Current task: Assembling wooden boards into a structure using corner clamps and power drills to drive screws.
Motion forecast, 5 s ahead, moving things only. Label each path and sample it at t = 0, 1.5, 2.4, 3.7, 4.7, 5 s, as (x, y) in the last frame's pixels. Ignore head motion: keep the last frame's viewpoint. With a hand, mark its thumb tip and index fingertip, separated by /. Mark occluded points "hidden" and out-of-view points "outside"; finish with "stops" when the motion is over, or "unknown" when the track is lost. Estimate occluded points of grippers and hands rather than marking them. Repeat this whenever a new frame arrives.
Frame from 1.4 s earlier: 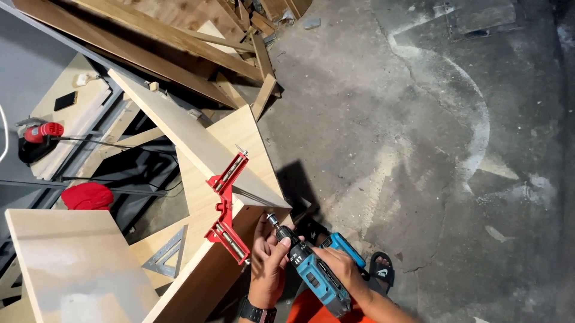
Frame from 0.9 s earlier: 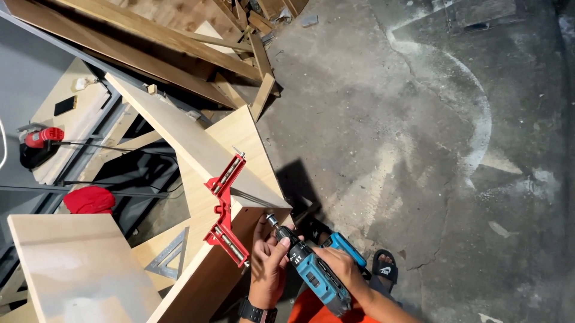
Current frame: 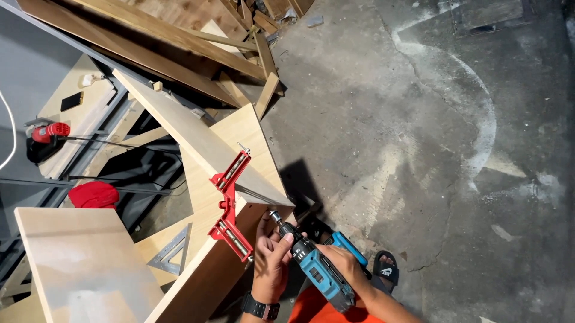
blue cordless drill: (320, 272) (321, 269) (325, 266) (332, 255) (328, 256) (326, 257)
left hand: (290, 237)/(270, 213) (291, 236)/(269, 214) (292, 234)/(273, 213) (198, 143)/(201, 145) (198, 150)/(202, 153) (198, 150)/(202, 154)
right hand: (315, 260)/(306, 245) (316, 262)/(310, 256) (323, 258)/(316, 254) (323, 259)/(326, 253) (312, 260)/(325, 259) (311, 262)/(318, 257)

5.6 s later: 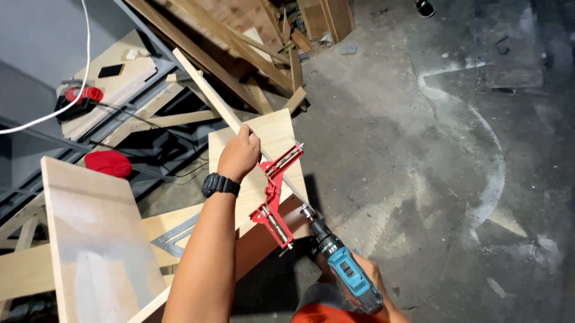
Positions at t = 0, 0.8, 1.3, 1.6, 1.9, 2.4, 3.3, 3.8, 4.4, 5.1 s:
blue cordless drill: (347, 268) (346, 262) (345, 260) (345, 260) (345, 260) (345, 260) (344, 261) (344, 260) (360, 275) (417, 317)
left hand: (250, 140)/(250, 143) (250, 139)/(252, 144) (250, 139)/(252, 144) (249, 140)/(251, 144) (250, 139)/(251, 144) (250, 139)/(251, 144) (249, 139)/(251, 144) (250, 139)/(251, 143) (251, 137)/(252, 143) (321, 253)/(324, 252)
right hand: (333, 270)/(341, 266) (330, 264)/(337, 261) (330, 261)/(339, 260) (330, 261)/(337, 257) (331, 261)/(339, 259) (331, 261)/(336, 255) (335, 261)/(337, 258) (338, 259)/(335, 253) (348, 274)/(351, 272) (392, 311)/(402, 314)

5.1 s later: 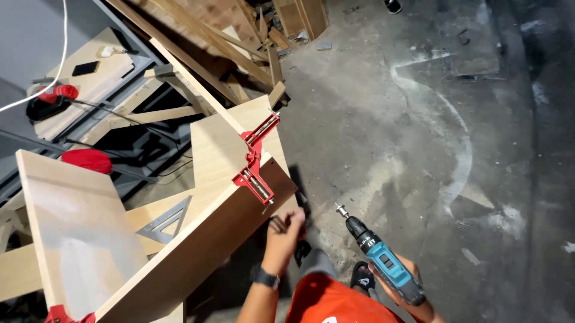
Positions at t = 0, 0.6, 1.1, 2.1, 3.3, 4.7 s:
blue cordless drill: (386, 261) (371, 313) outside outside outside outside
left hand: (300, 215)/(302, 215) (273, 190)/(282, 173) (271, 285)/(270, 303) outside outside outside
right hand: (368, 266)/(376, 267) (359, 317)/(358, 321) outside outside outside outside

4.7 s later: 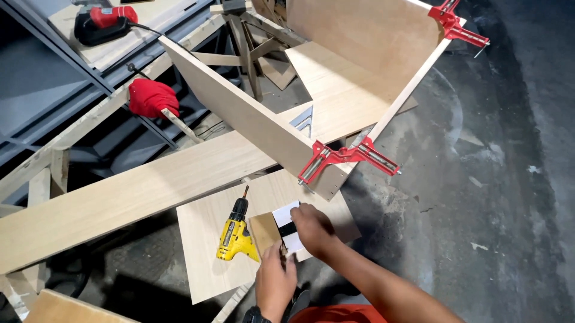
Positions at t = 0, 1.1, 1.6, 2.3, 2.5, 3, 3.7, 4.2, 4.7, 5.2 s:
yellow cordless drill: (234, 237) (229, 246) (410, 292) (573, 231) (562, 203) (533, 155) (526, 98) (521, 89) (509, 95) (488, 112)
small white cardboard screw box: (282, 231) (298, 227) (298, 227) (298, 227) hidden hidden hidden hidden hidden hidden
black screw: hidden (199, 314) (325, 258) (493, 161) (492, 135) (486, 93) (462, 70) (459, 61) stops
left hand: (290, 256)/(283, 240) (193, 317)/(200, 304) (340, 269)/(337, 270) (493, 159)/(493, 155) (492, 133)/(492, 129) (485, 89)/(486, 89) (467, 69)/(459, 70) (462, 58)/(454, 58) stops
right hand: (297, 221)/(296, 221) (240, 267)/(241, 239) (393, 300)/(385, 280) (539, 236)/(533, 233) (531, 208)/(525, 205) (512, 162)/(511, 161) (517, 107)/(515, 104) (509, 95)/(509, 93) (497, 102)/(502, 101) (472, 119)/(482, 117)

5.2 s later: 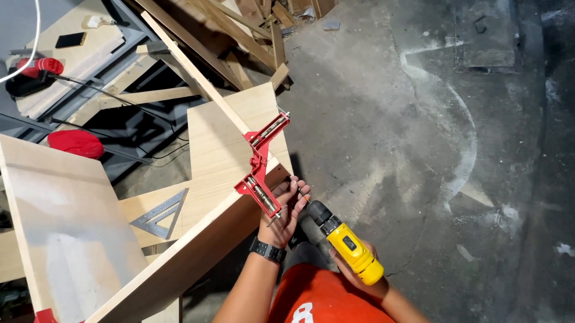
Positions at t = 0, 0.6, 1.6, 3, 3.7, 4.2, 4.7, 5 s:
yellow cordless drill: (349, 248) (348, 245) (352, 239) (346, 234) (339, 231) (358, 247) (374, 256) (388, 269)
left hand: (296, 184)/(297, 179) (297, 235)/(290, 248) (230, 96)/(228, 98) (225, 103)/(226, 100) (225, 105)/(225, 103) (212, 124)/(197, 109) (302, 212)/(304, 208) (291, 206)/(292, 177)
right hand: (330, 251)/(339, 252) (330, 251)/(334, 247) (354, 239)/(352, 228) (330, 245)/(331, 233) (321, 237)/(327, 231) (343, 255)/(351, 256) (359, 268)/(365, 261) (372, 283)/(379, 273)

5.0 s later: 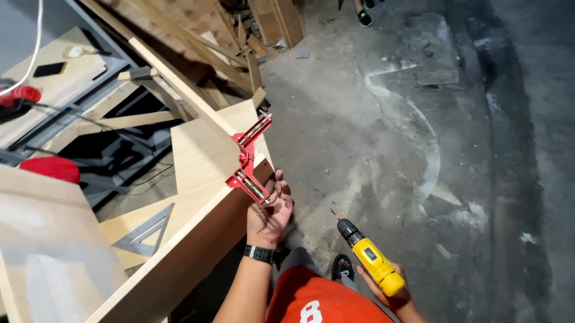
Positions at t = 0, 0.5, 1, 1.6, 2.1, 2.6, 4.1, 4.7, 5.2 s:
yellow cordless drill: (371, 258) (349, 300) outside outside outside outside hidden hidden hidden
left hand: (277, 200)/(276, 175) (281, 251)/(285, 245) outside outside outside outside outside outside outside
right hand: (358, 273)/(364, 263) (334, 309)/(343, 317) outside outside outside outside outside outside outside

